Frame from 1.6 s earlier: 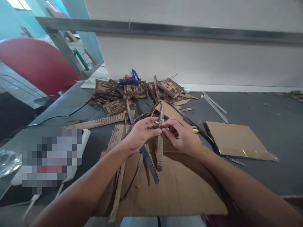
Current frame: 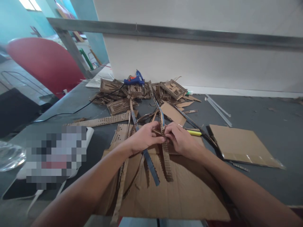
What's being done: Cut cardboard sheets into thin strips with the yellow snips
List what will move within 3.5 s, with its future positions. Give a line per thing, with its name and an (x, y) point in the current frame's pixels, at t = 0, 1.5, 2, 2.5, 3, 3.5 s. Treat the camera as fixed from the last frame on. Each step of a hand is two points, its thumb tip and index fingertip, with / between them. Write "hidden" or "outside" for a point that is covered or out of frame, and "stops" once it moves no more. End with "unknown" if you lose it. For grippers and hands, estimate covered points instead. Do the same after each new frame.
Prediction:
left hand: (168, 142)/(165, 133) (170, 142)/(166, 134) (172, 136)/(166, 131) (172, 138)/(165, 132) (169, 141)/(167, 133) (171, 135)/(165, 131)
right hand: (169, 133)/(167, 138) (171, 130)/(167, 134) stops

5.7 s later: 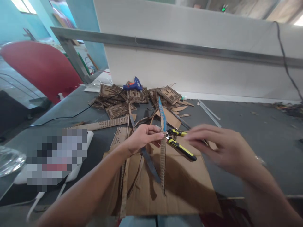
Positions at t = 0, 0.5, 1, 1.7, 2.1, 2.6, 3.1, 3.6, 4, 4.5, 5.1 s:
corrugated cardboard strip with blue end: (164, 137) (161, 133) (161, 134) (161, 134) (161, 134) (162, 136) (162, 138) (161, 138) (161, 138) (160, 138) (160, 132)
left hand: (167, 136)/(164, 137) (165, 134)/(159, 137) (163, 134)/(157, 138) (164, 135)/(158, 137) (164, 134)/(159, 136) (163, 134)/(160, 136) (163, 137)/(160, 139) (164, 139)/(160, 141) (163, 140)/(159, 141) (163, 138)/(158, 139) (162, 126)/(161, 127)
right hand: (199, 153)/(193, 152) (164, 126)/(160, 128) (163, 129)/(162, 132) (168, 128)/(167, 133) (165, 126)/(163, 128) (164, 127)/(162, 129) (164, 130)/(159, 130) (163, 131)/(160, 134) (164, 131)/(161, 132) (163, 131)/(162, 134) (162, 127)/(160, 128)

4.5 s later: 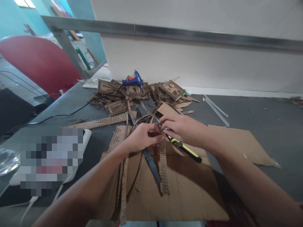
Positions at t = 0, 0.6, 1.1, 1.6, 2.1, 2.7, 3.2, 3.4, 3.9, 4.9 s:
corrugated cardboard strip with blue end: (162, 139) (162, 132) (164, 135) (163, 134) (162, 134) (162, 135) (163, 132) (163, 133) (164, 136) (163, 136)
left hand: (165, 138)/(160, 139) (164, 126)/(164, 127) (165, 130)/(165, 131) (164, 129)/(166, 127) (165, 129)/(167, 127) (164, 130)/(166, 129) (162, 122)/(161, 127) (164, 124)/(164, 128) (165, 128)/(166, 130) (163, 124)/(165, 129)
right hand: (166, 131)/(164, 133) (165, 126)/(162, 127) (169, 130)/(166, 133) (164, 129)/(162, 130) (167, 128)/(163, 131) (167, 128)/(164, 132) (166, 127)/(165, 131) (168, 126)/(166, 133) (173, 129)/(166, 132) (173, 127)/(168, 134)

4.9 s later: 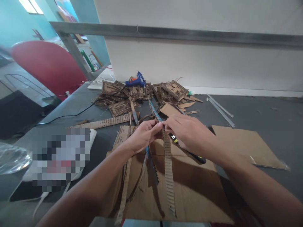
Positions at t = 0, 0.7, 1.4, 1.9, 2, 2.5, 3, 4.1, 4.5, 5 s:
corrugated cardboard strip with blue end: (166, 136) (167, 138) (166, 136) (167, 140) (166, 140) (168, 136) (165, 138) (166, 141) (168, 148) (168, 150)
left hand: (166, 124)/(168, 129) (167, 127)/(167, 133) (164, 122)/(166, 129) (167, 127)/(166, 134) (168, 129)/(167, 135) (164, 123)/(167, 130) (166, 126)/(169, 130) (167, 133)/(169, 134) (170, 149)/(171, 149) (171, 139)/(173, 140)
right hand: (176, 127)/(171, 134) (177, 129)/(172, 135) (169, 126)/(166, 130) (171, 128)/(169, 132) (173, 127)/(169, 131) (169, 126)/(167, 130) (173, 127)/(168, 130) (178, 128)/(170, 129) (189, 115)/(195, 118) unknown

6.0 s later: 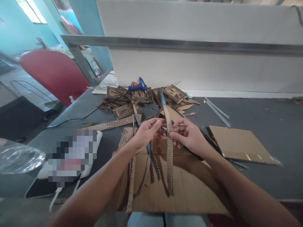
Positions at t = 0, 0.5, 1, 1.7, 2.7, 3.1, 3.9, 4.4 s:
corrugated cardboard strip with blue end: (170, 136) (168, 134) (169, 133) (169, 136) (169, 141) (170, 143) (170, 141) (171, 138)
left hand: (164, 122)/(167, 123) (171, 132)/(170, 125) (173, 134)/(168, 126) (172, 136)/(168, 129) (173, 137)/(176, 134) (174, 147)/(179, 136) (174, 149)/(174, 147) (175, 144)/(175, 137)
right hand: (168, 135)/(173, 129) (169, 134)/(172, 133) (170, 132)/(171, 135) (169, 134)/(172, 138) (174, 137)/(168, 136) (174, 137)/(169, 136) (173, 137)/(170, 138) (177, 133)/(174, 132)

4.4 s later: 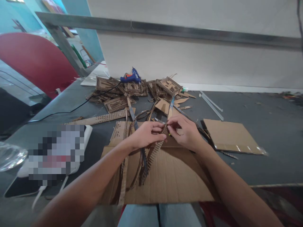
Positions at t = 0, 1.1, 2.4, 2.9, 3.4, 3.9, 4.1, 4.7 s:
corrugated cardboard strip with blue end: (164, 132) (164, 132) (164, 134) (163, 134) (164, 134) (164, 134) (164, 134) (160, 137)
left hand: (169, 138)/(169, 131) (165, 135)/(167, 132) (164, 135)/(167, 132) (166, 133)/(167, 129) (165, 133)/(168, 130) (166, 133)/(168, 130) (165, 134)/(167, 131) (162, 137)/(166, 132)
right hand: (171, 127)/(168, 126) (168, 129)/(166, 131) (167, 127)/(167, 129) (169, 125)/(166, 124) (166, 126)/(165, 127) (168, 126)/(164, 125) (169, 127)/(162, 129) (164, 130)/(164, 132)

